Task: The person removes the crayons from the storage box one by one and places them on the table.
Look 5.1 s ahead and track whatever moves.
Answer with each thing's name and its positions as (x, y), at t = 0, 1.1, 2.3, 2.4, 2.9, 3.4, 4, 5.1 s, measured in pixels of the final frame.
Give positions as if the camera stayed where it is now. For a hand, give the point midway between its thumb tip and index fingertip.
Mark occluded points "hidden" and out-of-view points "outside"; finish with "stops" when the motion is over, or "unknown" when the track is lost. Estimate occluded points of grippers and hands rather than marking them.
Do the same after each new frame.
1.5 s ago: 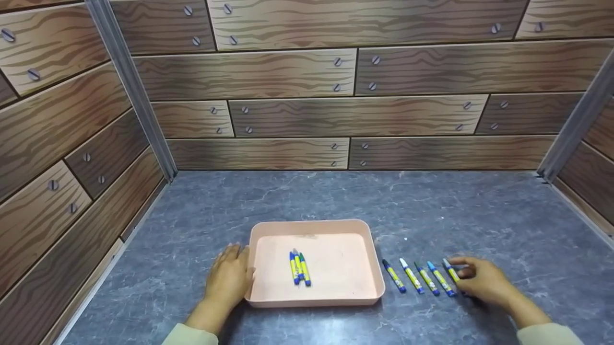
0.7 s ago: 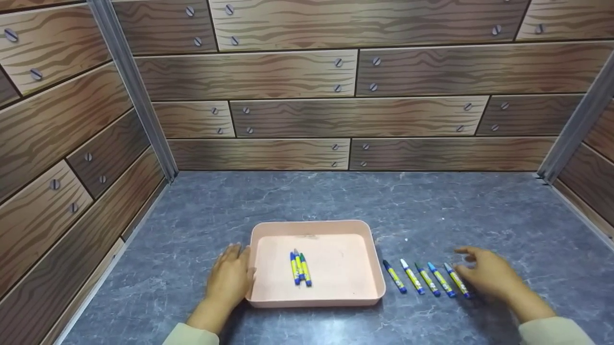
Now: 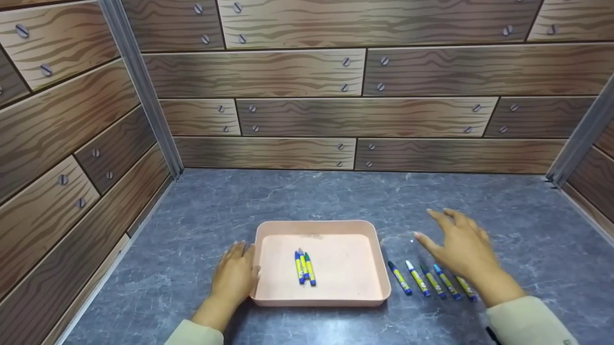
green crayon with yellow wrapper: (310, 269) (310, 269) (310, 269) (310, 269) (312, 266) (314, 262) (348, 241) (459, 266)
right hand: (426, 224) (352, 239) (317, 266) (317, 267) (322, 271) (324, 267) (358, 247) (465, 270)

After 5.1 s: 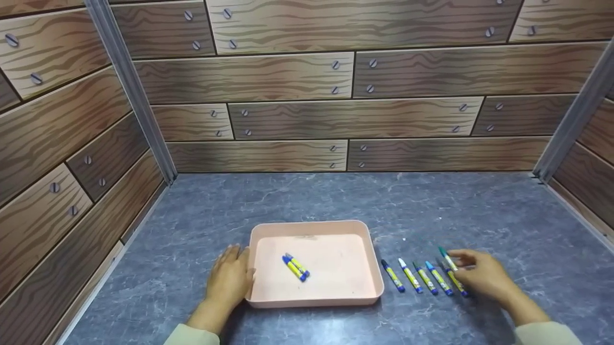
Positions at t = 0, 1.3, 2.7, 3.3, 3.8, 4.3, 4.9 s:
green crayon with yellow wrapper: (450, 262) (465, 278) stops
right hand: (456, 265) (464, 253) (356, 234) (316, 248) (307, 259) (306, 265) (307, 267)

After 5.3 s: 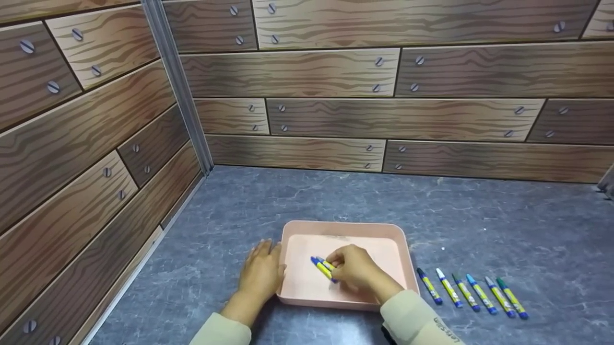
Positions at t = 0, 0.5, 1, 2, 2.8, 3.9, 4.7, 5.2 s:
gray crayon with yellow wrapper: (329, 266) (338, 256) (388, 239) (512, 275) (532, 300) stops
right hand: (340, 271) (351, 260) (398, 244) (521, 279) (542, 303) (480, 237) (399, 234) (368, 242)

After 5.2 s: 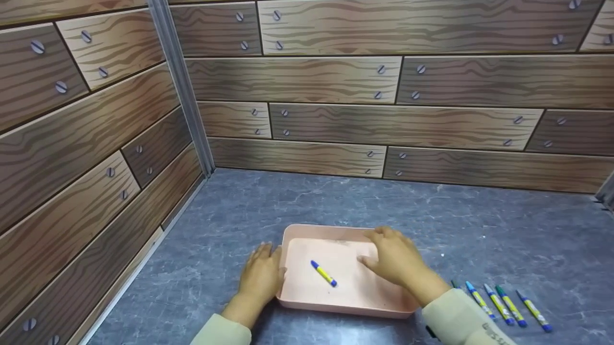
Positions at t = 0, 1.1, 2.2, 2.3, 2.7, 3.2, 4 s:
blue crayon with yellow wrapper: (323, 273) (321, 271) (316, 261) (318, 258) (351, 247) (438, 254) (514, 276)
right hand: (368, 247) (328, 269) (322, 262) (325, 259) (357, 247) (442, 254) (513, 274)

